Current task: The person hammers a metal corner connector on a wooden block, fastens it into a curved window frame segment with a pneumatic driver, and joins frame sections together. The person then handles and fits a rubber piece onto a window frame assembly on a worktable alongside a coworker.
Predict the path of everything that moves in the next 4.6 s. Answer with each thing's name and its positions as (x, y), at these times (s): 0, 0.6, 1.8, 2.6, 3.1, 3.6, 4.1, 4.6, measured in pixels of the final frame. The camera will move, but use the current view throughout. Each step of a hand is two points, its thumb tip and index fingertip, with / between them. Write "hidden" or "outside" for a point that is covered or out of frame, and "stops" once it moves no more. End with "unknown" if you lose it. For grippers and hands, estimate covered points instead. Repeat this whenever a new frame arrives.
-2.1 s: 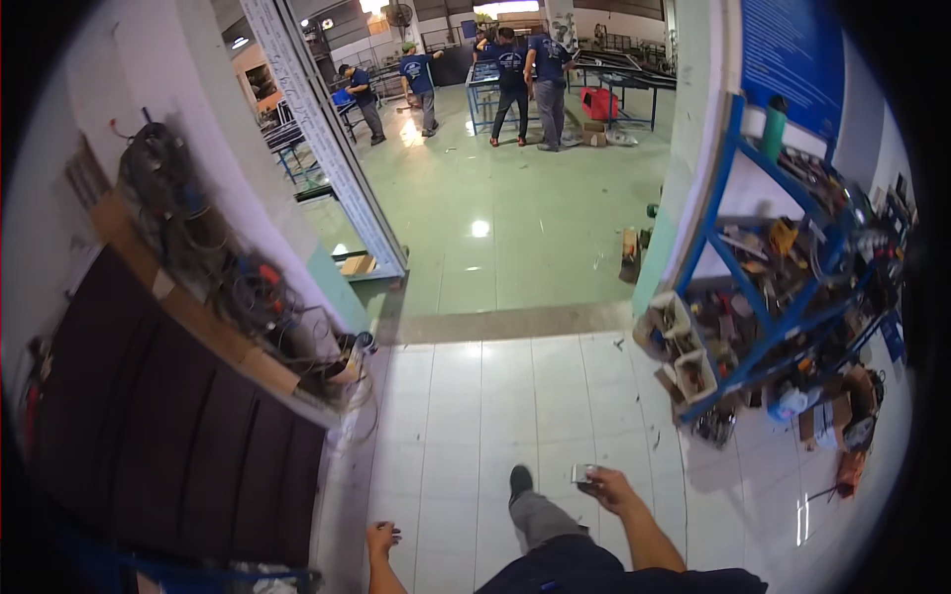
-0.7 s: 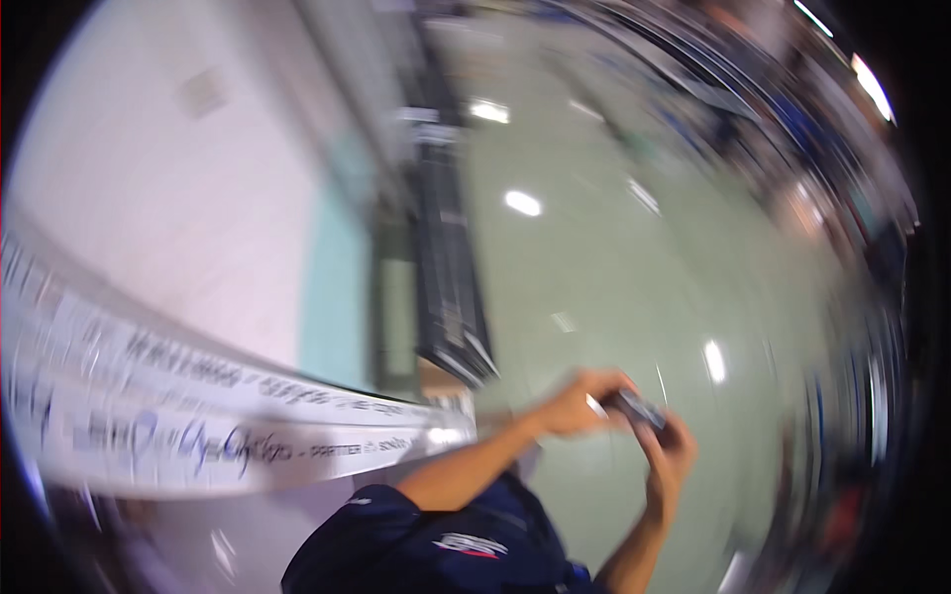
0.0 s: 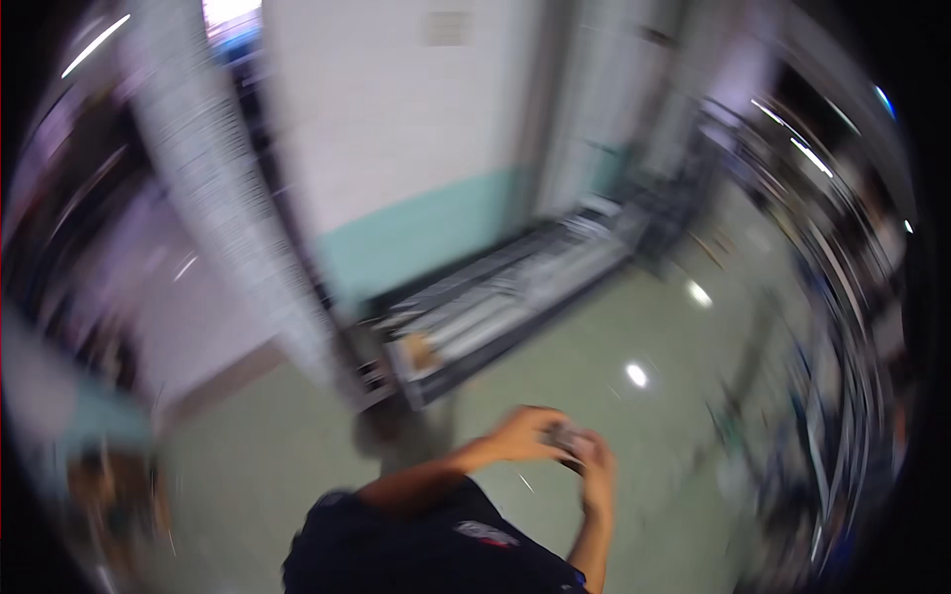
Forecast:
metal corner connector: (563, 440) (677, 453) (738, 239) hidden hidden (723, 154) (708, 116) (680, 91)
left hand: (561, 455)/(562, 432) (661, 465)/(670, 451) (739, 240)/(741, 238) (753, 177)/(757, 178) (745, 160)/(747, 159) (723, 153)/(723, 157) (707, 115)/(706, 117) (682, 92)/(679, 90)
right hand: (581, 443)/(575, 435) (681, 475)/(662, 473) (740, 239)/(735, 244) (733, 246)/(733, 249) (733, 176)/(732, 180) (724, 153)/(724, 153) (710, 116)/(708, 115) (679, 90)/(676, 91)

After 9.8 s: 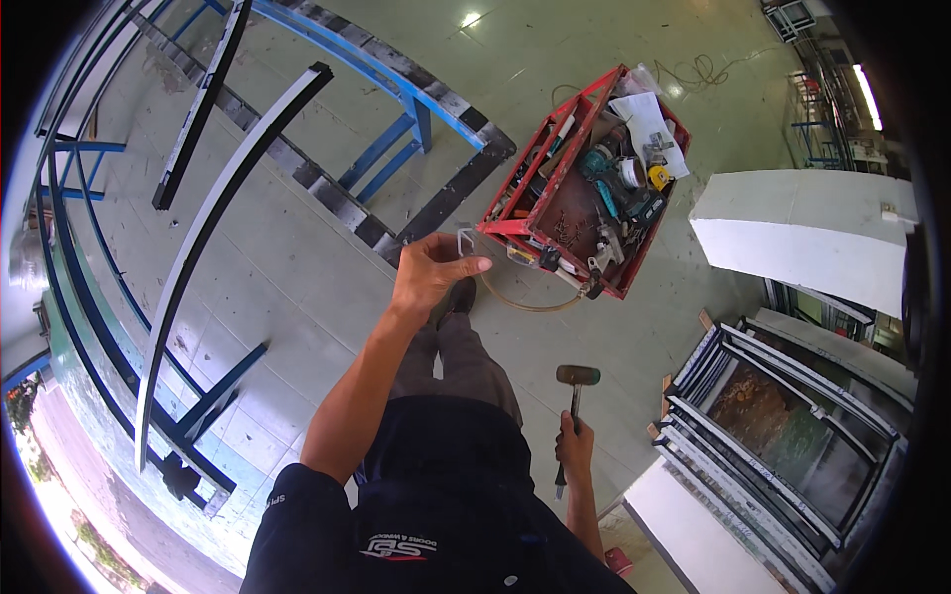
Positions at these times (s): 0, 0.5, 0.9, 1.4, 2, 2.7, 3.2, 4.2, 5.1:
metal corner connector: (465, 242) (470, 269) (522, 279) (667, 267) (759, 356) (812, 208) (798, 87) outside outside
small mallet with dark grip: (575, 398) (573, 368) (583, 232) (592, 217) (610, 220) (610, 220) hidden hidden hidden
left hand: (485, 263)/(469, 247) (476, 270)/(480, 261) (535, 281)/(524, 270) (680, 281)/(654, 253) (760, 367)/(748, 319) (805, 210)/(805, 202) (799, 95)/(792, 83) outside outside
right hand: (566, 412)/(564, 431) (578, 381)/(578, 394) (615, 249)/(618, 244) (651, 248)/(647, 226) (758, 377)/(773, 342) (820, 213)/(817, 204) (807, 94)/(804, 94) (768, 12)/(767, 14) outside

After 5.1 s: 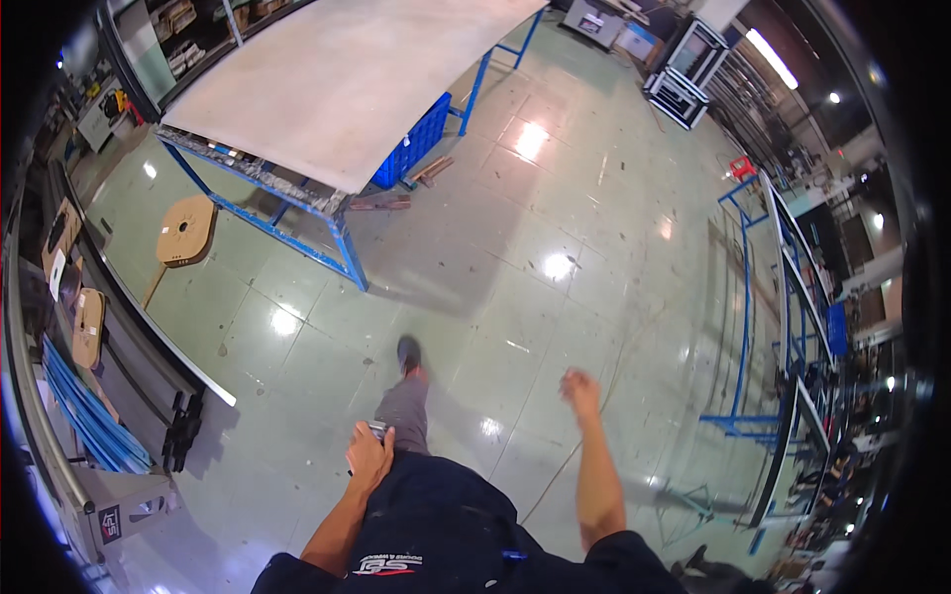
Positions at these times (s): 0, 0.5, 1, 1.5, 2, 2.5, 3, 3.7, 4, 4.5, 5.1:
metal corner connector: (377, 432) (421, 241) (376, 179) (410, 255) (418, 272) (419, 257) (414, 261) (420, 245) stops
hatchet with wooden handle: (434, 174) (434, 174) (434, 174) (443, 192) (433, 202) (433, 202) (433, 202) (420, 221) (419, 230) (421, 216) (418, 222)
left hand: (386, 422)/(363, 425) (429, 239)/(417, 239) (388, 181)/(376, 182) (409, 248)/(406, 258) (417, 263)/(417, 272) (421, 261)/(414, 270) (421, 261)/(413, 270) (426, 243)/(417, 247) stops
right hand: (563, 371)/(560, 371) (520, 202)/(520, 205) (450, 160)/(444, 154) (456, 191)/(452, 184) (442, 167)/(441, 161) (532, 21)/(530, 20) unknown

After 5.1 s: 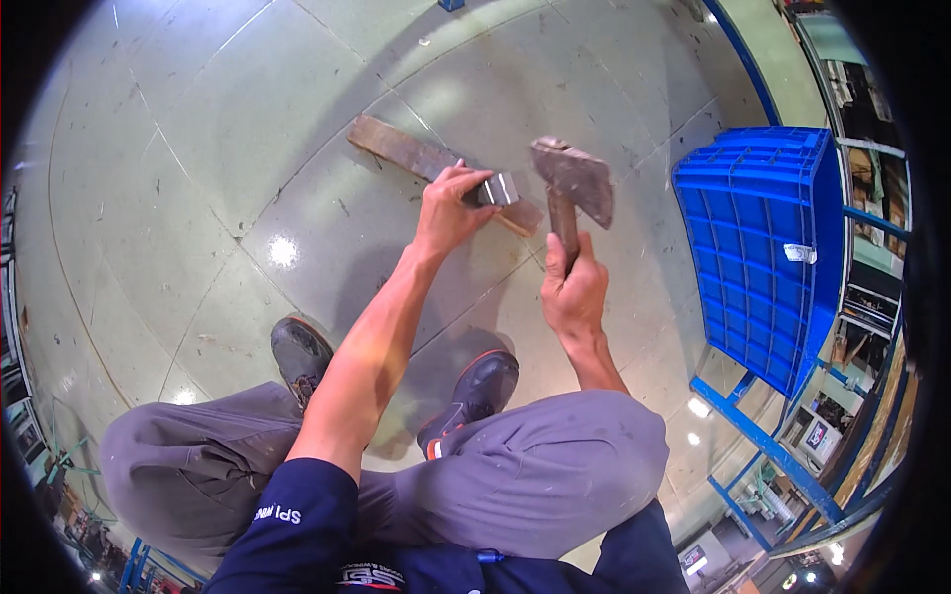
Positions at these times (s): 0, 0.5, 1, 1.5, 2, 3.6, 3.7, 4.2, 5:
hatchet with wooden handle: (568, 198) (547, 198) (550, 200) (582, 262) (541, 224) hidden hidden hidden hidden
right hand: (548, 237)/(561, 245) (534, 246)/(550, 251) (545, 253)/(556, 264) (572, 296)/(562, 312) (541, 265)/(556, 267) unknown

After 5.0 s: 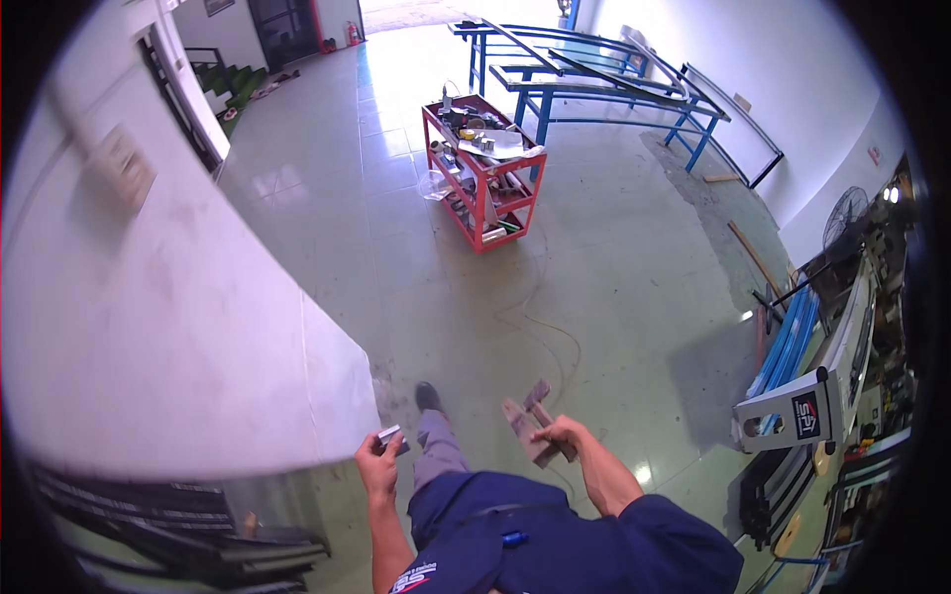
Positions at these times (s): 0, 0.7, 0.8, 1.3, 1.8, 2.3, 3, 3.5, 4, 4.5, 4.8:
metal corner connector: (391, 441) (341, 134) (333, 138) (401, 97) (456, 72) (498, 56) (576, 77) stops
hatchet with wooden handle: (539, 405) (405, 95) (402, 78) (440, 78) (514, 135) (531, 134) (531, 134) hidden hidden hidden hidden
wooden block: (528, 434) (396, 123) (391, 103) (429, 87) (505, 140) (522, 140) (522, 140) hidden hidden hidden hidden
left hand: (400, 433)/(393, 431) (340, 130)/(335, 132) (337, 134)/(334, 137) (351, 83)/(350, 85) (397, 67)/(399, 70) (496, 53)/(496, 57) (560, 66)/(572, 69) (556, 64)/(566, 70) (556, 64)/(568, 69) (569, 65)/(580, 68) (567, 66)/(583, 71)
right hand: (532, 439)/(547, 439) (394, 120)/(404, 131) (392, 101)/(400, 112) (432, 87)/(432, 95) (499, 136)/(504, 143) (499, 54)/(501, 59) (578, 74)/(579, 82) (572, 75)/(575, 81) (580, 75)/(579, 80) (580, 69)/(576, 72) (575, 68)/(578, 77)

